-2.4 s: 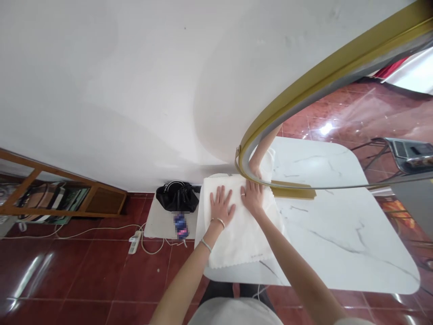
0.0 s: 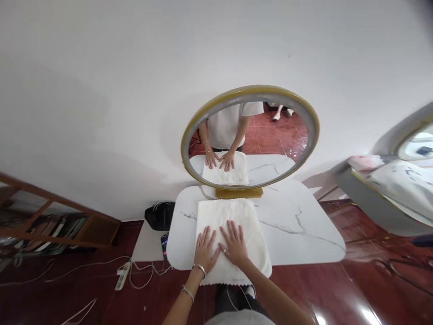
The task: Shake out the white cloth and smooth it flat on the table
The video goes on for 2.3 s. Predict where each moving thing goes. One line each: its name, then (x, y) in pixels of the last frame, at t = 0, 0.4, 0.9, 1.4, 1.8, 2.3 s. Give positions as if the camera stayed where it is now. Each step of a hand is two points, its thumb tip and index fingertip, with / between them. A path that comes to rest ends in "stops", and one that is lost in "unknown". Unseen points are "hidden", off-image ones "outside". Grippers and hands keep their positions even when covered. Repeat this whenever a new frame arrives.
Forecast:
white cloth with scalloped edges: (230, 239) (227, 240) (255, 233) (258, 235) (254, 211) (266, 123)
left hand: (217, 246)/(216, 230) (216, 247)/(213, 230) (243, 239)/(240, 224) (242, 215)/(247, 210) (252, 192)/(276, 185) (260, 90)/(253, 87)
right hand: (221, 242)/(220, 226) (219, 243)/(217, 228) (246, 235)/(244, 222) (244, 242)/(248, 229) (255, 211)/(274, 195) (284, 109)/(299, 97)

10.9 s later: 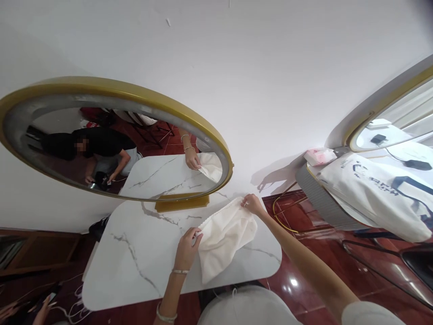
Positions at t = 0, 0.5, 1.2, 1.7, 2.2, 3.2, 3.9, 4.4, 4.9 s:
white cloth with scalloped edges: (225, 235) (220, 238) (229, 243) (234, 260) (236, 245) (255, 277) (240, 237) (235, 227) (234, 214)
left hand: (201, 233)/(202, 235) (180, 237)/(179, 237) (173, 240)/(173, 238) (172, 251)/(171, 250) (174, 236)/(174, 236) (194, 231)/(201, 230) (216, 214)/(214, 201) (219, 199)/(212, 195) (223, 193)/(223, 188)
right hand: (238, 200)/(244, 203) (260, 207)/(267, 208) (288, 228)/(282, 223) (292, 265)/(288, 258) (297, 220)/(300, 219) (290, 211)/(293, 206) (246, 197)/(249, 187) (228, 201)/(228, 189) (226, 190)/(227, 181)

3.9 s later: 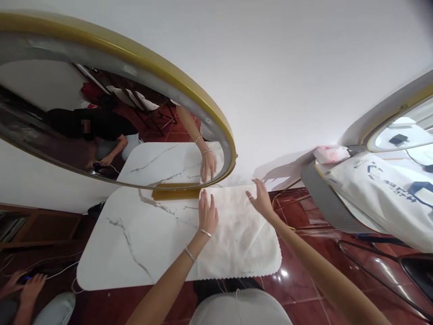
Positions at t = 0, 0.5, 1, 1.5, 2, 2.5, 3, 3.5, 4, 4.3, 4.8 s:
white cloth with scalloped edges: (237, 231) (232, 221) (232, 208) (233, 215) (238, 204) (238, 226) (236, 204) (226, 230) (225, 229) (226, 230) (203, 233)
left hand: (214, 206)/(213, 192) (218, 190)/(211, 186) (223, 185)/(223, 180) (233, 200)/(232, 187) (233, 203)/(229, 190) (227, 245)/(224, 226) (228, 218)/(223, 201) (215, 248)/(212, 229) (185, 197)/(190, 197) (211, 201)/(208, 190) (192, 206)/(183, 192)
right hand: (247, 191)/(250, 181) (227, 193)/(228, 182) (226, 182)/(228, 173) (239, 194)/(239, 183) (245, 186)/(245, 181) (249, 237)/(253, 220) (246, 210)/(249, 195) (235, 256)/(234, 233) unknown

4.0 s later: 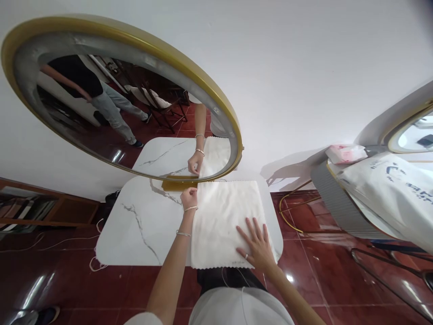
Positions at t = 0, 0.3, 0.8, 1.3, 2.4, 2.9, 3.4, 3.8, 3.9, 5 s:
white cloth with scalloped edges: (229, 222) (230, 223) (208, 224) (191, 225) (152, 222) (138, 224) (150, 212) (157, 207) (154, 208) (137, 232)
left hand: (192, 190)/(196, 190) (216, 195)/(214, 184) (198, 198)/(190, 185) (196, 200)/(203, 189) (172, 203)/(177, 190) (156, 200)/(160, 189) (155, 190)/(155, 180) (156, 186)/(158, 178) (150, 194)/(151, 184) (122, 241)/(119, 225)

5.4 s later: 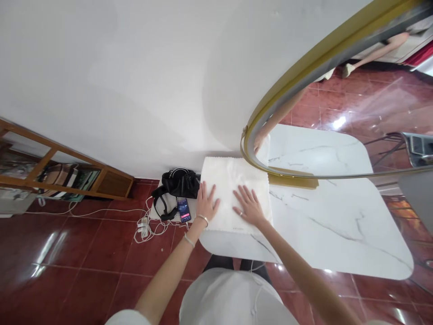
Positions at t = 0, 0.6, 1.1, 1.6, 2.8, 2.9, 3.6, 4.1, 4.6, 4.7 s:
white cloth with scalloped edges: (235, 194) (230, 212) (278, 222) (245, 214) (275, 228) (276, 225) hidden outside outside (408, 103)
left hand: (218, 199)/(216, 185) (215, 231)/(213, 214) (260, 238)/(259, 219) (229, 232)/(229, 216) (248, 192)/(251, 190) (250, 193)/(256, 188) unknown
right hand: (235, 207)/(235, 191) (225, 238)/(220, 221) (268, 246)/(267, 230) (239, 237)/(235, 222) (268, 248)/(263, 233) (268, 246)/(262, 232) outside unknown

